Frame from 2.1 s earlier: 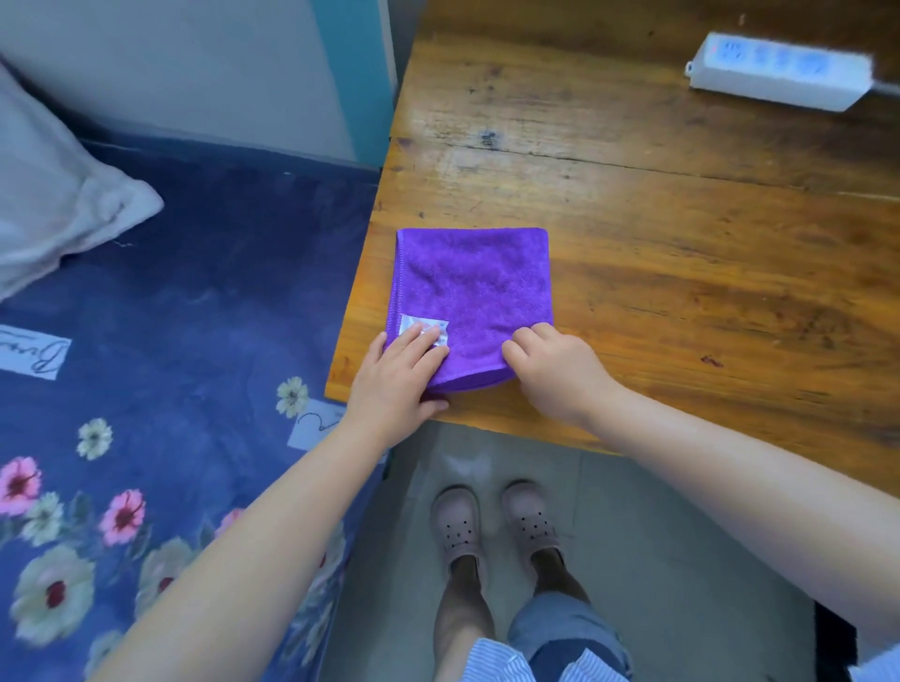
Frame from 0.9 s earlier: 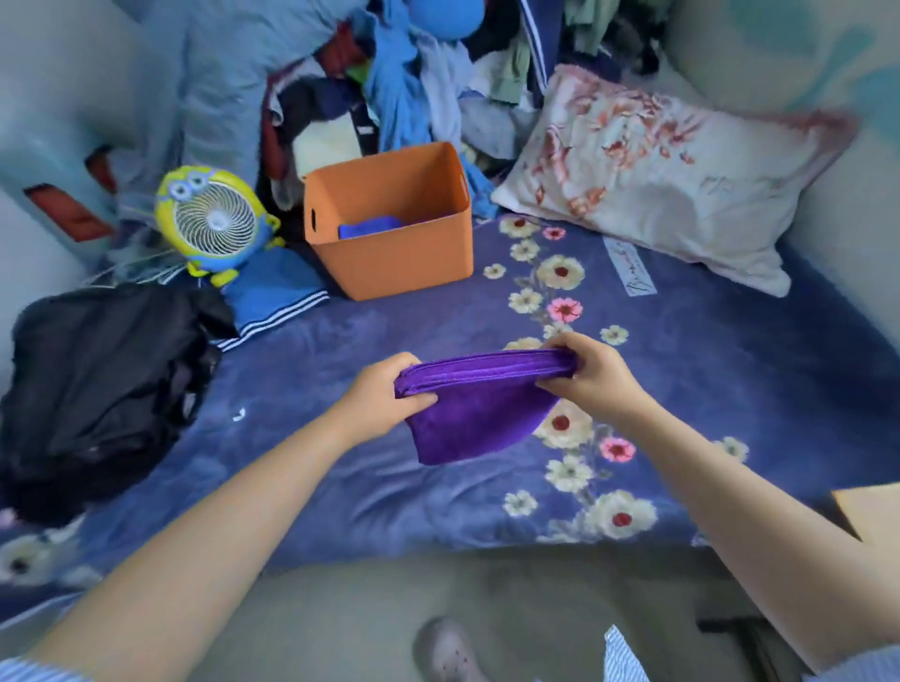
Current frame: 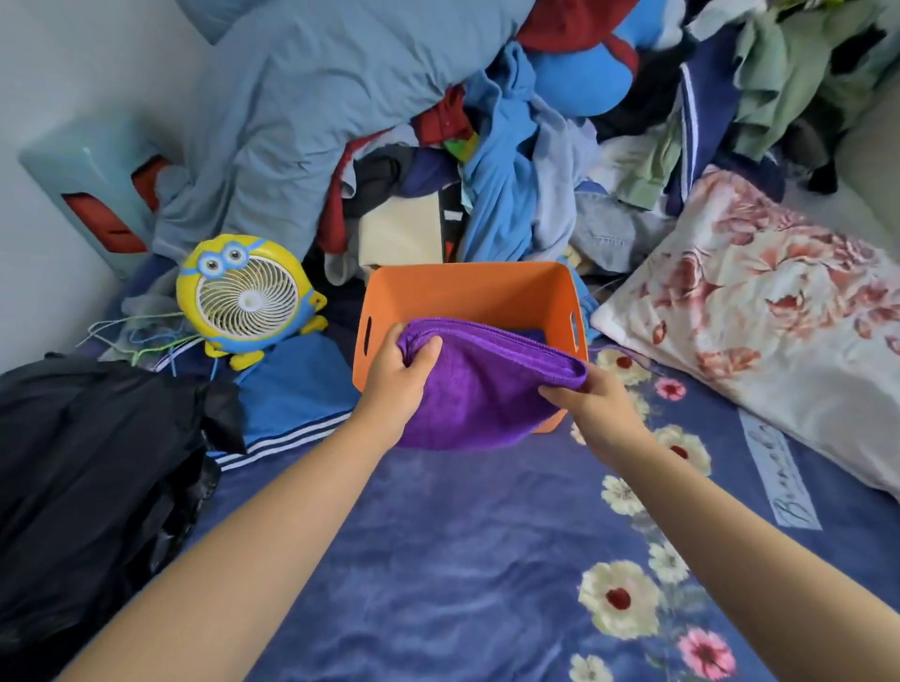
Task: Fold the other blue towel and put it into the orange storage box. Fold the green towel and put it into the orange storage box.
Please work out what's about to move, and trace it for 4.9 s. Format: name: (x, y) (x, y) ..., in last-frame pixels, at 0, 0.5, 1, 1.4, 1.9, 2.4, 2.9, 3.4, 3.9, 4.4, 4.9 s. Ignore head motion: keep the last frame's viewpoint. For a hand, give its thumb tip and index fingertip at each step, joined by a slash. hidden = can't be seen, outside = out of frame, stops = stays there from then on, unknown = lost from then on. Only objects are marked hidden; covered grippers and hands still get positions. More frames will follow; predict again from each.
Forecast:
purple towel: (481, 384) (493, 311) (508, 354) (507, 355) (501, 351) (509, 358) (509, 358) (509, 358) (509, 358) hidden hidden
left hand: (436, 331)/(435, 328) (460, 286)/(460, 289) (482, 328)/(471, 337) (481, 327)/(472, 329) (489, 348)/(483, 335) (494, 364)/(484, 337) (496, 309)/(492, 300) (548, 307)/(550, 286) unknown
right hand: (538, 394)/(535, 364) (530, 296)/(539, 295) (540, 335)/(556, 333) (542, 336)/(548, 340) (515, 341)/(513, 328) (512, 348)/(516, 330) (531, 306)/(526, 283) (675, 319)/(655, 284) unknown

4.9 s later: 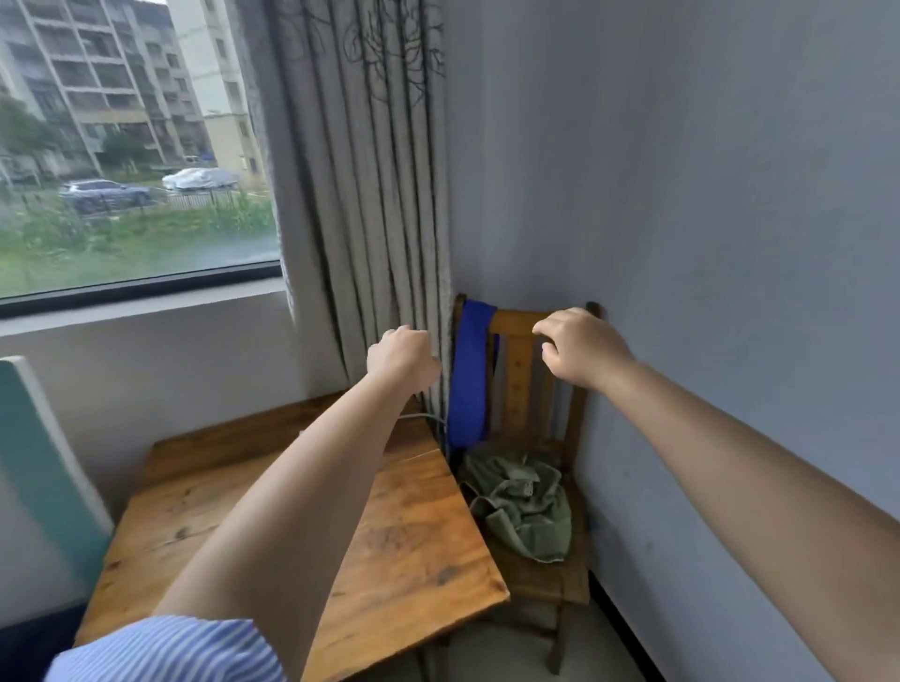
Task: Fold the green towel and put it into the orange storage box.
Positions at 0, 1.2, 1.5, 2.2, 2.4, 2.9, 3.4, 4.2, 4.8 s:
blue towel: (470, 368) (471, 354) (472, 350) (422, 329) (376, 369) (214, 516) (213, 549) (263, 576) (242, 571)
left hand: (424, 355)/(422, 357) (469, 315)/(465, 326) (464, 314)/(463, 318) (394, 302)/(396, 309) (328, 332)/(327, 339) (166, 436)/(155, 444) (170, 481)/(158, 484) (222, 568)/(216, 582) (186, 540)/(177, 553)
right hand: (551, 339)/(537, 328) (488, 312)/(485, 308) (492, 316)/(489, 313) (434, 296)/(428, 296) (383, 318)/(372, 319) (239, 407)/(225, 411) (230, 443)/(216, 448) (275, 551)/(267, 546) (276, 515)/(270, 507)

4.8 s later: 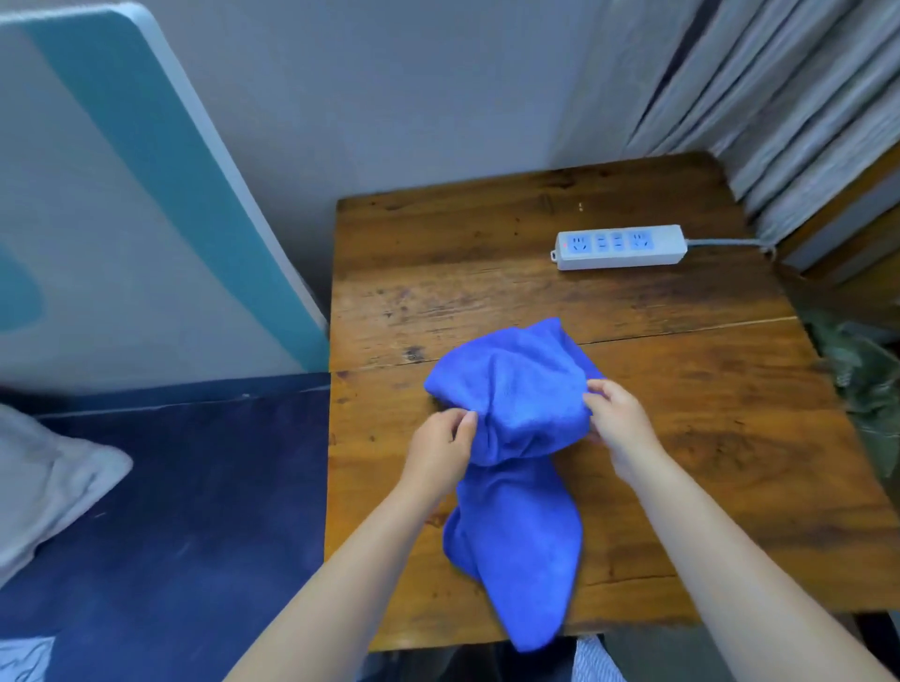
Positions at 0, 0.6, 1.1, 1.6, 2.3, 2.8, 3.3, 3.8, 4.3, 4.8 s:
blue towel: (515, 443) (528, 454) (531, 460) (515, 456) (472, 345) (471, 427) (469, 425) (479, 421) (480, 422) (448, 241)
left hand: (468, 415)/(467, 441) (491, 453)/(490, 471) (483, 526)/(484, 506) (404, 375)/(414, 381) (331, 238)/(326, 238) (411, 505)/(423, 508) (413, 495)/(408, 502) (436, 493)/(446, 485) (369, 441)/(378, 443) (242, 75)/(250, 70)
right hand: (583, 399)/(570, 382) (579, 469)/(583, 446) (594, 475)/(594, 469) (618, 403)/(624, 410) (618, 252)/(613, 249) (586, 491)/(609, 491) (585, 491)/(586, 500) (644, 473)/(632, 463) (623, 434)/(621, 432) (626, 13)/outside

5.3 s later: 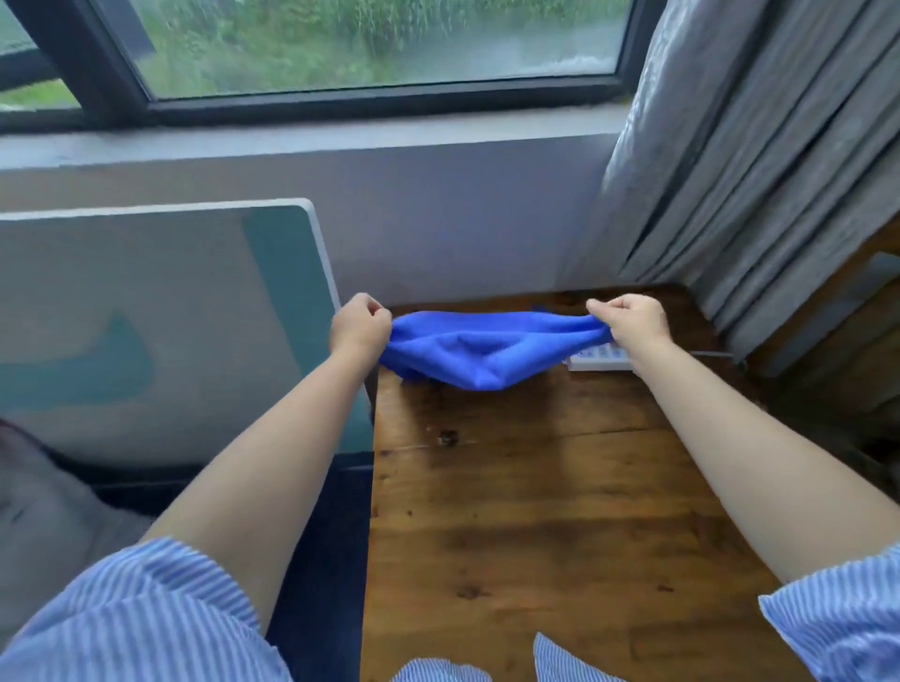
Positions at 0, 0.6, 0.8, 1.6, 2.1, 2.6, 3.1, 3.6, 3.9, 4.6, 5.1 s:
blue towel: (489, 347) (499, 494) (505, 532) (510, 556) (509, 533) (510, 536) (517, 524) (514, 545) (511, 543) (512, 555) (499, 423)
left hand: (373, 313)/(386, 315) (374, 589)/(381, 591) (371, 644)/(373, 638) (410, 454)/(415, 450) (432, 438)/(428, 440) (439, 443)/(438, 439) (486, 439)/(480, 430) (428, 440)/(415, 440) (408, 429)/(398, 435) (399, 437)/(385, 436) (337, 312)/(352, 306)
right hand: (585, 305)/(597, 321) (641, 579)/(645, 585) (658, 652)/(660, 656) (585, 455)/(569, 445) (575, 436)/(573, 436) (578, 431)/(572, 434) (582, 422)/(582, 427) (588, 421)/(589, 428) (594, 423)/(591, 428) (631, 440)/(625, 440) (692, 335)/(684, 327)

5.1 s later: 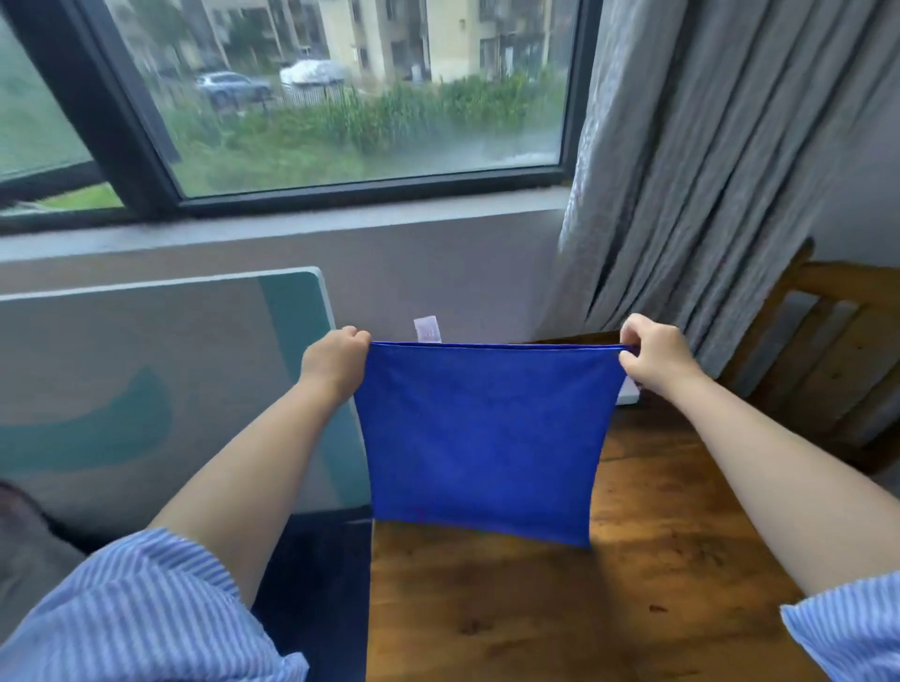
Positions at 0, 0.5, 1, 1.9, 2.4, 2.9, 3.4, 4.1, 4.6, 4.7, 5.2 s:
blue towel: (482, 436) (478, 345) (484, 411) (480, 487) (495, 562) (499, 542) (498, 539) (494, 531) (497, 535) (498, 530) (489, 530)
left hand: (342, 349)/(353, 345) (335, 311)/(342, 317) (363, 298)/(371, 310) (376, 575)/(373, 580) outside/(369, 675) (378, 534)/(379, 527) (396, 543)/(398, 536) (384, 497)/(392, 495) (388, 498)/(383, 499) (390, 495)/(379, 487) (465, 512)/(453, 482)
right hand: (631, 351)/(625, 346) (637, 308)/(628, 300) (624, 310)/(613, 306) (621, 551)/(617, 558) (647, 648)/(649, 640) (609, 508)/(607, 508) (602, 507)/(587, 504) (571, 463)/(562, 469) (574, 467)/(575, 464) (572, 468)/(572, 452) (493, 497)/(489, 470)

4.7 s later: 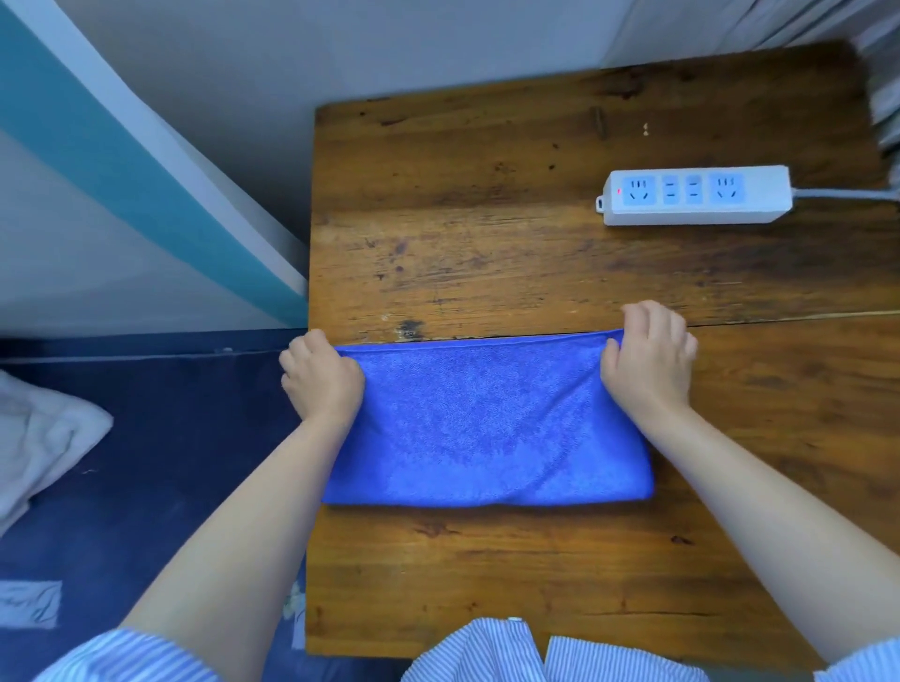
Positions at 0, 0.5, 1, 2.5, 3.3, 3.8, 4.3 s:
blue towel: (485, 420) (474, 413) (474, 413) (496, 407) (417, 418) (426, 414) (406, 413)
left hand: (331, 361)/(318, 344) (443, 384)/(430, 337) (425, 420)/(402, 372) (495, 424)/(463, 378) (346, 355)/(386, 363) (360, 374)/(366, 377) (339, 387)/(323, 354)
right hand: (621, 345)/(629, 316) (486, 369)/(486, 326) (483, 425)/(498, 378) (609, 411)/(614, 402) (417, 465)/(412, 420) (380, 510)/(370, 480) (424, 495)/(406, 459)

